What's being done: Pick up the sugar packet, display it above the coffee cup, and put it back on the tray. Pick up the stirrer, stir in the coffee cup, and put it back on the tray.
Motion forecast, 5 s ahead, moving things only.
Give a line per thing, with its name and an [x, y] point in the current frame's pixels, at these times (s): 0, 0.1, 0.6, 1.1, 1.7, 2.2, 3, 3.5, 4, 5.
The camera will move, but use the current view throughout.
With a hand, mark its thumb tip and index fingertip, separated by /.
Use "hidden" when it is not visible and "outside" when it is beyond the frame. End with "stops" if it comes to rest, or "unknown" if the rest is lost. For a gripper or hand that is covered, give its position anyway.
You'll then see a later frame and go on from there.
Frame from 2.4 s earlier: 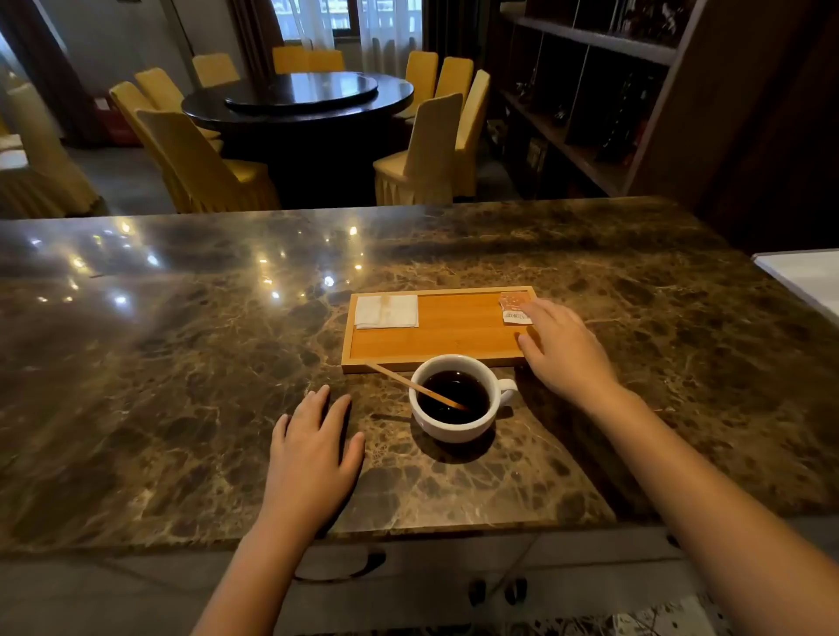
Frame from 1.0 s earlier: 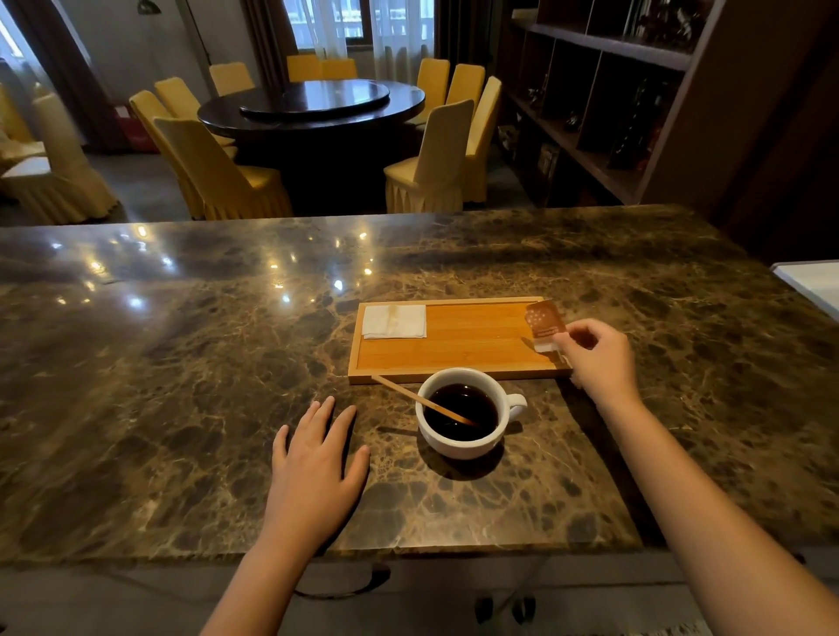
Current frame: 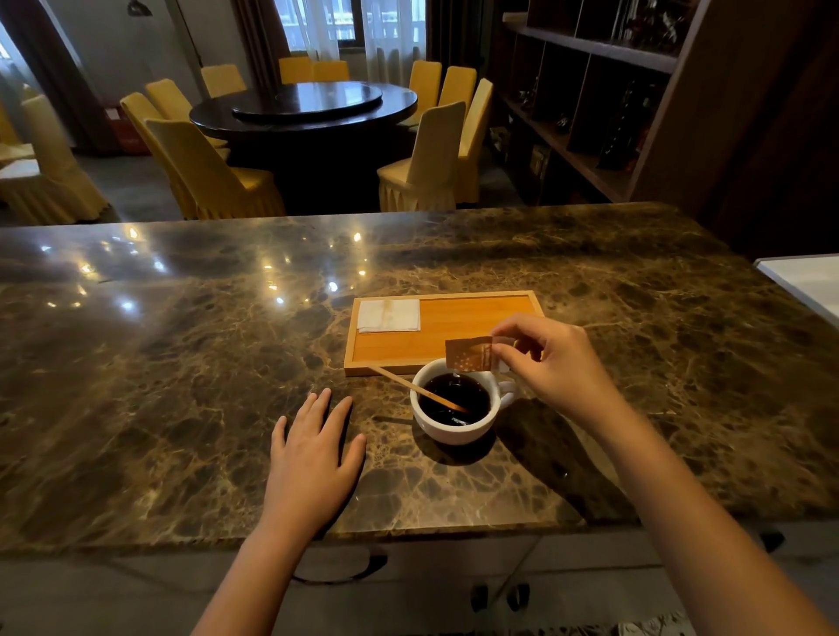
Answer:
brown and white sugar packet: [475, 354] [474, 355] [512, 314] [533, 307] [518, 321] [511, 309] [518, 307] stops
wooden stirrer: [418, 388] [418, 388] [418, 388] [418, 388] [418, 388] [418, 388] [418, 388] [408, 366] [507, 378] [477, 390]
right hand: [494, 344]/[485, 338] [494, 344]/[486, 339] [525, 326]/[522, 322] [545, 316]/[546, 314] [532, 323]/[530, 309] [511, 335]/[507, 310] [420, 365]/[411, 336] [401, 363]/[396, 358] [512, 366]/[504, 358] [490, 379]/[480, 378]

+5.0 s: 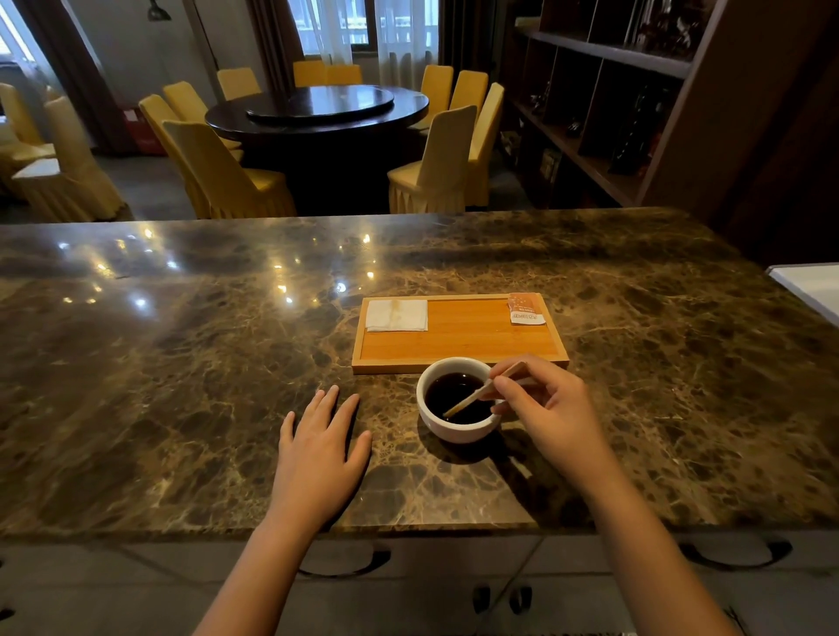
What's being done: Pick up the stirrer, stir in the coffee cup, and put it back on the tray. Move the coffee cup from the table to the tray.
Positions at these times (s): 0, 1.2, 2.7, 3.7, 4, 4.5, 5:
wooden stirrer: [482, 389] [505, 375] [529, 368] [406, 297] [390, 321] [387, 336] [388, 338]
right hand: [496, 379]/[486, 377] [510, 370]/[501, 368] [552, 345]/[537, 340] [414, 305]/[400, 293] [403, 337]/[382, 321] [388, 355]/[388, 350] [469, 326]/[458, 320]

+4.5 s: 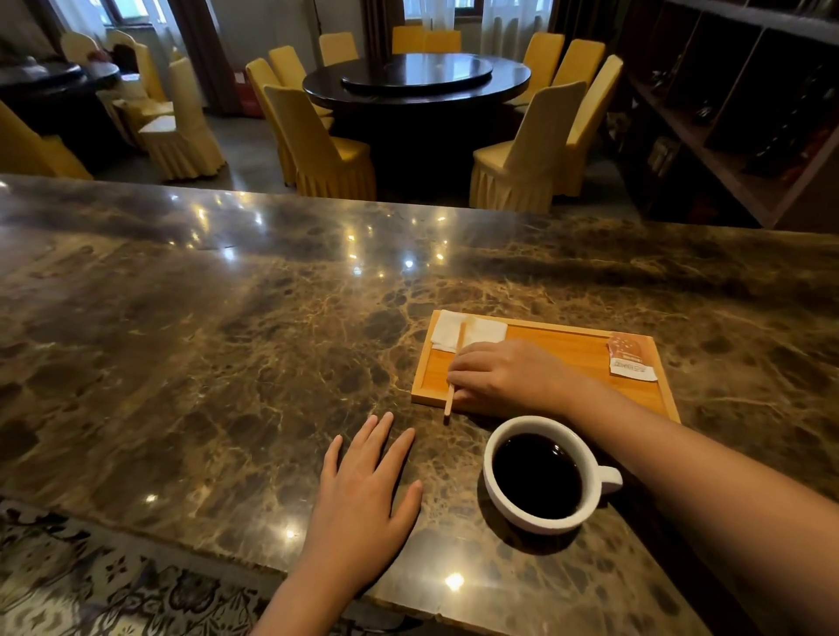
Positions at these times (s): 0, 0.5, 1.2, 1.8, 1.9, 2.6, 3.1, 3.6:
white coffee cup: [541, 475] [541, 475] [535, 480] [567, 416] [573, 392] [566, 372] [566, 366] [563, 344]
right hand: [455, 393]/[454, 381] [562, 382]/[549, 369] [594, 490]/[589, 513] [635, 416]/[626, 441] [638, 396]/[629, 424] [624, 374]/[604, 392] [623, 368]/[608, 378] [618, 337]/[604, 347]

